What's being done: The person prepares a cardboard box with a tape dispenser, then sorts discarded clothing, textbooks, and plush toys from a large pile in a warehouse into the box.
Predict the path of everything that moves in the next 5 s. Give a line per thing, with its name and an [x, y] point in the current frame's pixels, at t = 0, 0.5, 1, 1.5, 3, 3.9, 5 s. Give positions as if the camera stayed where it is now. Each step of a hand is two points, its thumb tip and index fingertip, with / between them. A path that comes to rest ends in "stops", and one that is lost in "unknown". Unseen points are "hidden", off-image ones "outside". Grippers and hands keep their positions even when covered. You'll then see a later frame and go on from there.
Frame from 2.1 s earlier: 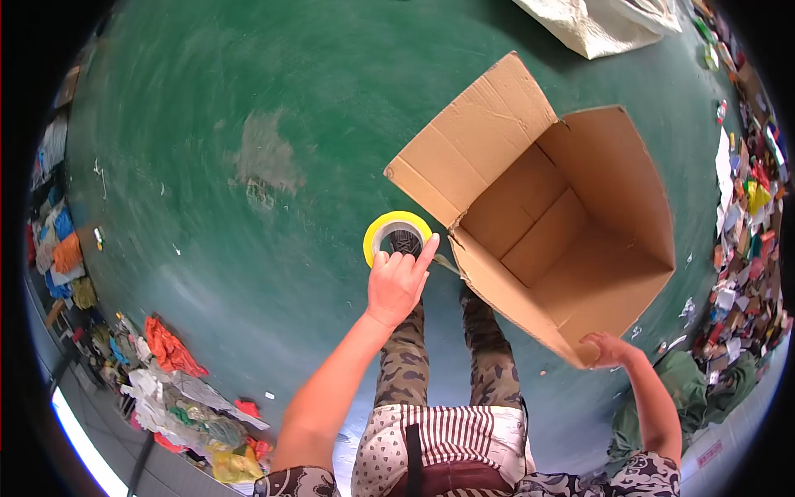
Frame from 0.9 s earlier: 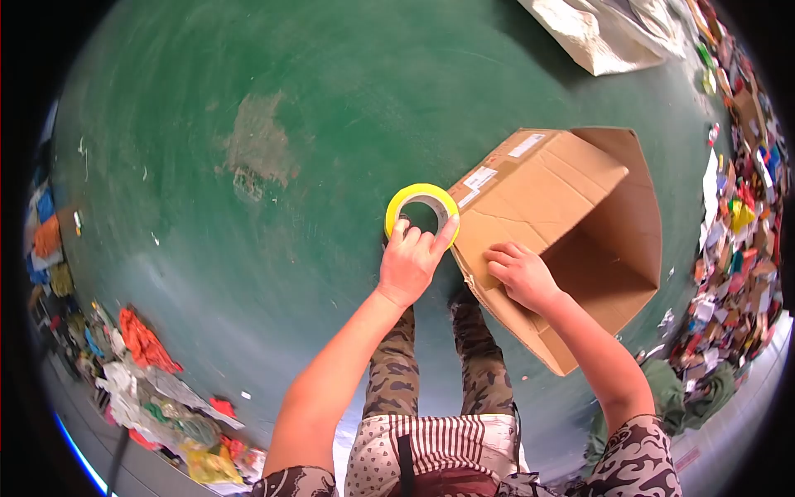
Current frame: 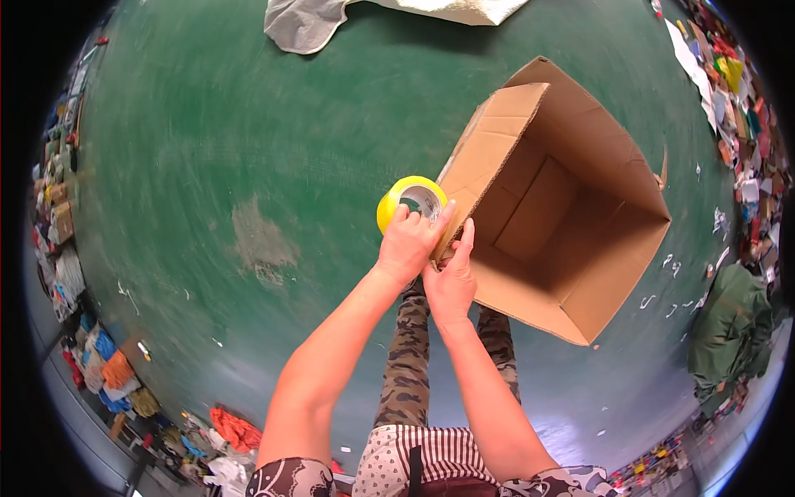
open brown cardboard box: [553, 205] [575, 215] [597, 246] [611, 288] [620, 284] [631, 285] [620, 297]
yellow roll of packing tape: [412, 207] [450, 234] [492, 296] [504, 290] [564, 242] [539, 240] [562, 257]
left hand: [429, 232]/[451, 200] [454, 270]/[485, 238] [478, 328]/[515, 303] [486, 343]/[540, 307] [554, 270]/[566, 280] [526, 264]/[554, 265] [550, 285]/[570, 285]
right hand: [427, 261]/[467, 227] [475, 281]/[484, 275] [522, 328]/[529, 324] [580, 406]/[589, 403] [577, 385]/[589, 365] [560, 304]/[561, 289] [533, 301]/[544, 301]

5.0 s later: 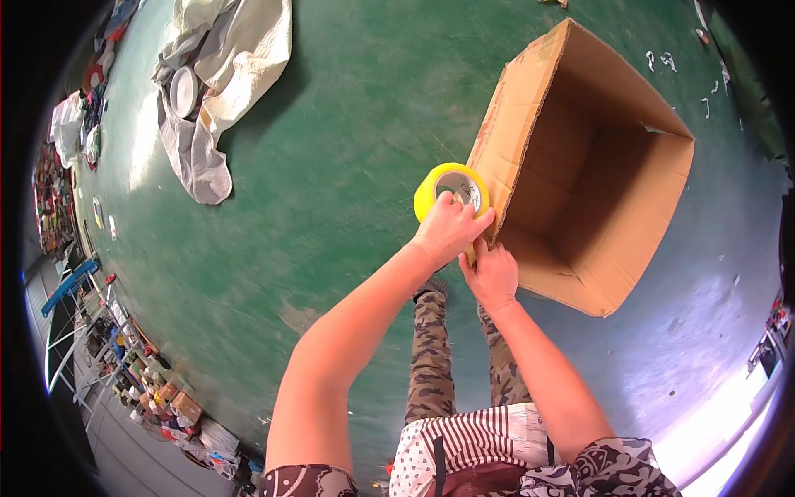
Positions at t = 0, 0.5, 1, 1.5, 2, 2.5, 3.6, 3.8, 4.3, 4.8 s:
open brown cardboard box: [578, 168] [625, 185] [698, 223] [679, 219] [654, 235] [646, 236] [699, 291] [722, 326] hidden hidden
yellow roll of packing tape: [451, 195] [524, 257] [609, 228] [598, 124] [612, 133] [646, 123] [702, 219] [735, 311] hidden hidden
left hand: [464, 230]/[487, 212] [519, 302]/[561, 268] [593, 297]/[652, 241] [586, 186]/[636, 151] [593, 184]/[634, 175] [607, 173]/[662, 180] [690, 258]/[697, 258] [717, 329]/[727, 350] unknown
right hand: [463, 257]/[475, 247] [562, 309]/[563, 287] [677, 358]/[684, 339] [669, 363]/[671, 350] [636, 369]/[635, 362] [621, 365]/[619, 361] [670, 281]/[671, 272] [700, 355]/[704, 345] unknown

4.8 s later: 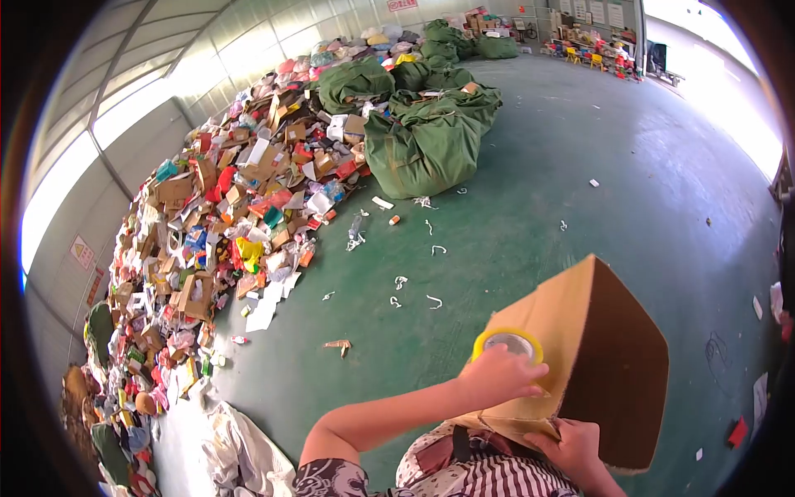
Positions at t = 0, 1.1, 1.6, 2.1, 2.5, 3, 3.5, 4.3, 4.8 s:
open brown cardboard box: [581, 363] [631, 158] [616, 127] [605, 90] [602, 77] [590, 68] [594, 61] [586, 51] [589, 47]
yellow roll of packing tape: [508, 350] [608, 172] [604, 133] [598, 96] [589, 81] [580, 73] [584, 64] [579, 55] [579, 48]
left hand: [535, 393]/[536, 370] [622, 185]/[624, 177] [614, 137]/[614, 137] [603, 98]/[602, 98] [594, 82]/[594, 83] [585, 73]/[584, 74] [587, 64]/[587, 65] [582, 54]/[582, 55] [581, 48]/[581, 49]
right hand: [526, 443]/[547, 436] [632, 177]/[631, 179] [621, 135]/[624, 139] [606, 95]/[609, 98] [597, 79]/[599, 83] [587, 71]/[590, 73] [590, 63]/[591, 64] [584, 53]/[586, 53] [582, 48]/[584, 48]

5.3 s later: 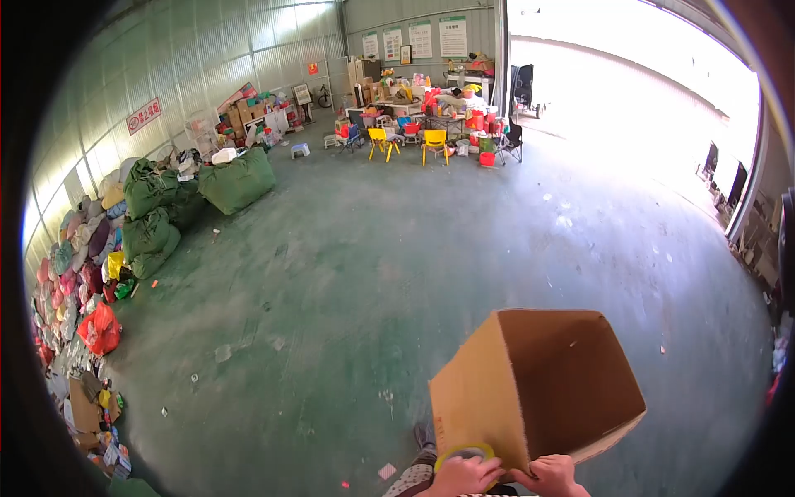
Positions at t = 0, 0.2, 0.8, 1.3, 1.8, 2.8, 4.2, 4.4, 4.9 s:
open brown cardboard box: [537, 391] [531, 296] [514, 170] [487, 133] [491, 120] [444, 100] [362, 107] [355, 103] [349, 100]
yellow roll of packing tape: [465, 460] [475, 356] [471, 190] [465, 152] [468, 132] [436, 111] [368, 112] [361, 110] [346, 106]
left hand: [498, 475]/[498, 468] [504, 376]/[503, 370] [487, 195]/[485, 195] [476, 153]/[477, 153] [474, 132]/[475, 132] [441, 111]/[440, 111] [370, 112]/[369, 112] [363, 109]/[362, 109] [348, 107]/[348, 106]
right hand: [512, 473]/[538, 478] [518, 371]/[542, 378] [494, 190]/[504, 192] [479, 147]/[487, 147] [477, 129]/[484, 128] [443, 107]/[448, 107] [370, 107]/[371, 108] [363, 104]/[364, 104] [352, 103]/[353, 103]

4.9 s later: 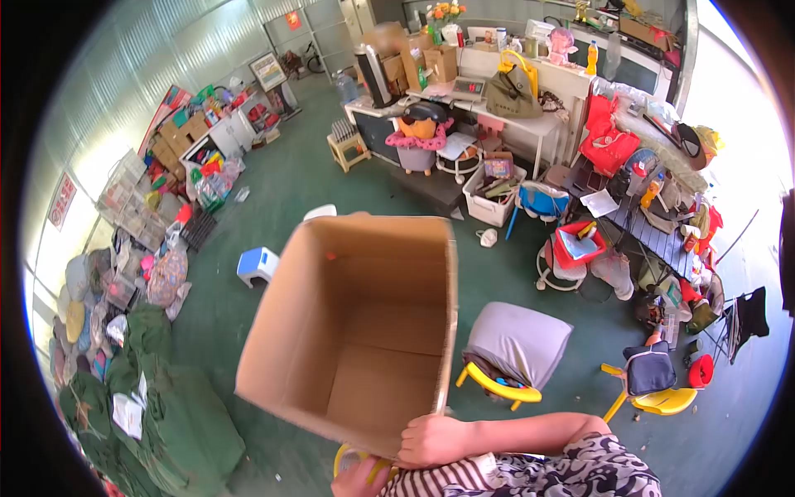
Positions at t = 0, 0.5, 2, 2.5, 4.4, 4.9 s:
open brown cardboard box: [354, 329] [412, 214] [424, 125] [432, 162] hidden [428, 152]
yellow roll of packing tape: [360, 466] [335, 304] [400, 139] [412, 157] hidden hidden
left hand: [383, 467]/[379, 458] [353, 318]/[355, 305] [402, 137]/[397, 136] [413, 156]/[404, 158] unknown
right hand: [409, 467]/[417, 458] [359, 311]/[382, 316] [404, 133]/[406, 134] [414, 154]/[417, 157] unknown

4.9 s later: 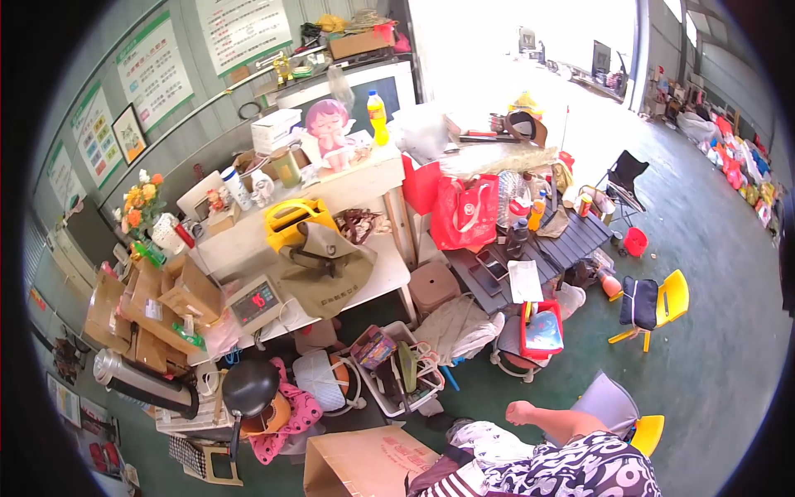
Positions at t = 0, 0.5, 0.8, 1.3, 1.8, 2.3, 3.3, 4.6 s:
open brown cardboard box: [366, 463] [358, 489] outside outside outside [333, 490] [336, 475] [353, 469]
yellow roll of packing tape: hidden hidden hidden outside outside outside [382, 489] [382, 485]
left hand: [383, 494]/[371, 493] outside outside outside outside outside [374, 487]/[366, 493] [372, 484]/[366, 494]
right hand: [507, 420]/[508, 420] [499, 416]/[500, 417] [487, 404]/[489, 408] [498, 415]/[499, 415] [473, 401]/[474, 402] [427, 369]/[429, 370] [409, 409]/[407, 404] [423, 377]/[426, 379]

